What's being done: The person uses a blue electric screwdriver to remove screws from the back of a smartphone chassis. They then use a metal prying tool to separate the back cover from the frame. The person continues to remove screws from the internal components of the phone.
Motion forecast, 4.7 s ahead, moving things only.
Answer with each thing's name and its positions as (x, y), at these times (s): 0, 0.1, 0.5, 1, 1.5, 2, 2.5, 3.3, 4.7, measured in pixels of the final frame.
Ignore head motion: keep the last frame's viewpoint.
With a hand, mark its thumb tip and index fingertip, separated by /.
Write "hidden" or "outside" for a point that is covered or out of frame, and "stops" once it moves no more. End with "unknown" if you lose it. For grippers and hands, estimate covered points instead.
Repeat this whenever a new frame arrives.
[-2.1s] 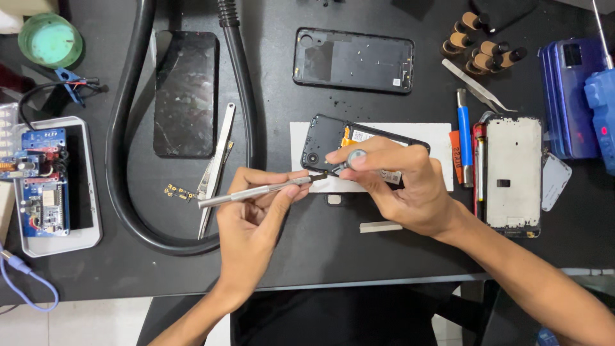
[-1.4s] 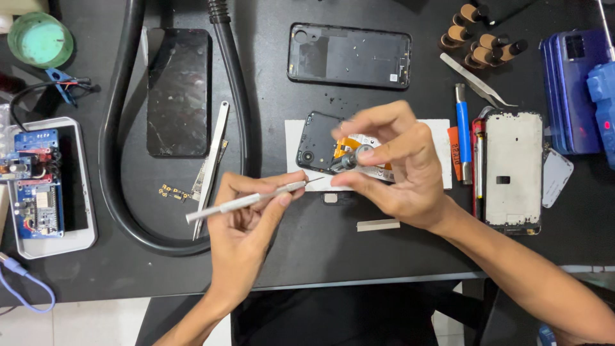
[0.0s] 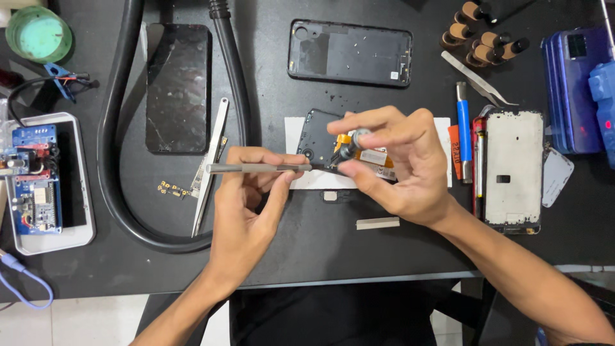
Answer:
silver metal prying knife: (261, 168) (263, 172) (265, 175) (271, 183) (269, 175) (271, 182) (268, 183) (279, 201) (269, 165)
black precision screwdriver with silver cap: (348, 150) (349, 151) (350, 150) (351, 151) (346, 159) (354, 164) (356, 163) (354, 166) (346, 158)
left hand: (287, 177)/(276, 161) (289, 177)/(278, 163) (291, 176)/(280, 166) (294, 182)/(288, 172) (298, 175)/(286, 167) (303, 181)/(290, 171) (300, 180)/(284, 169) (306, 191)/(294, 185) (300, 169)/(287, 162)
right hand: (351, 169)/(374, 141) (346, 170)/(373, 140) (350, 161)/(374, 140) (351, 162)/(373, 141) (351, 166)/(362, 154) (347, 177)/(376, 163) (350, 177)/(379, 161) (347, 182)/(373, 167) (358, 170)/(374, 157)

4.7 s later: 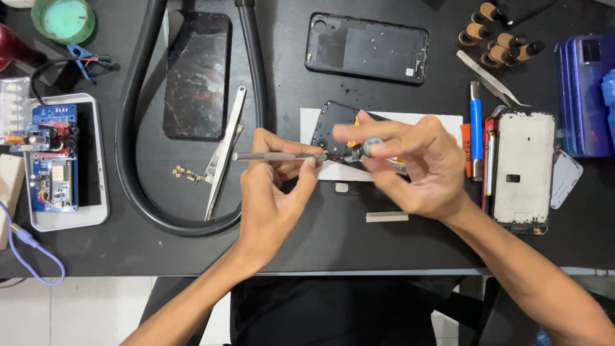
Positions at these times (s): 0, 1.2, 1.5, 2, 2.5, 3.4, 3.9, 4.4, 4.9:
silver metal prying knife: (281, 157) (278, 160) (278, 159) (262, 158) (238, 159) (254, 160) stops
black precision screwdriver with silver cap: (357, 152) (366, 142) (362, 139) (389, 117) (364, 156) (346, 154) (355, 154) (345, 156) (367, 148)
left hand: (310, 161)/(298, 154) (310, 162)/(293, 156) (309, 160)/(290, 154) (294, 159)/(275, 147) (273, 158)/(261, 147) (286, 161)/(276, 148) stops
right hand: (369, 164)/(387, 151) (369, 153)/(390, 134) (371, 148)/(390, 130) (411, 108)/(434, 89) (345, 166)/(355, 148) (360, 163)/(353, 148) (350, 167)/(361, 146) (351, 163)/(359, 143) (359, 161)/(361, 145)

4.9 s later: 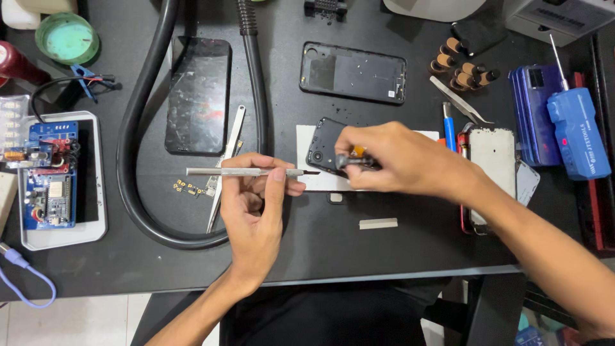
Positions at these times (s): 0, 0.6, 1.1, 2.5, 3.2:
silver metal prying knife: (249, 172) (250, 174) (313, 203) (313, 191) (314, 199)
black precision screwdriver with silver cap: (356, 161) (390, 186) (398, 208) (460, 247) (439, 238)
left hand: (279, 173)/(269, 162) (281, 176)/(271, 164) (347, 236)/(353, 215) (337, 212)/(350, 228) (344, 223)/(351, 233)
right hand: (349, 174)/(350, 159) (380, 204)/(367, 195) (378, 220)/(375, 205) (495, 261)/(502, 237) (457, 250)/(473, 219)

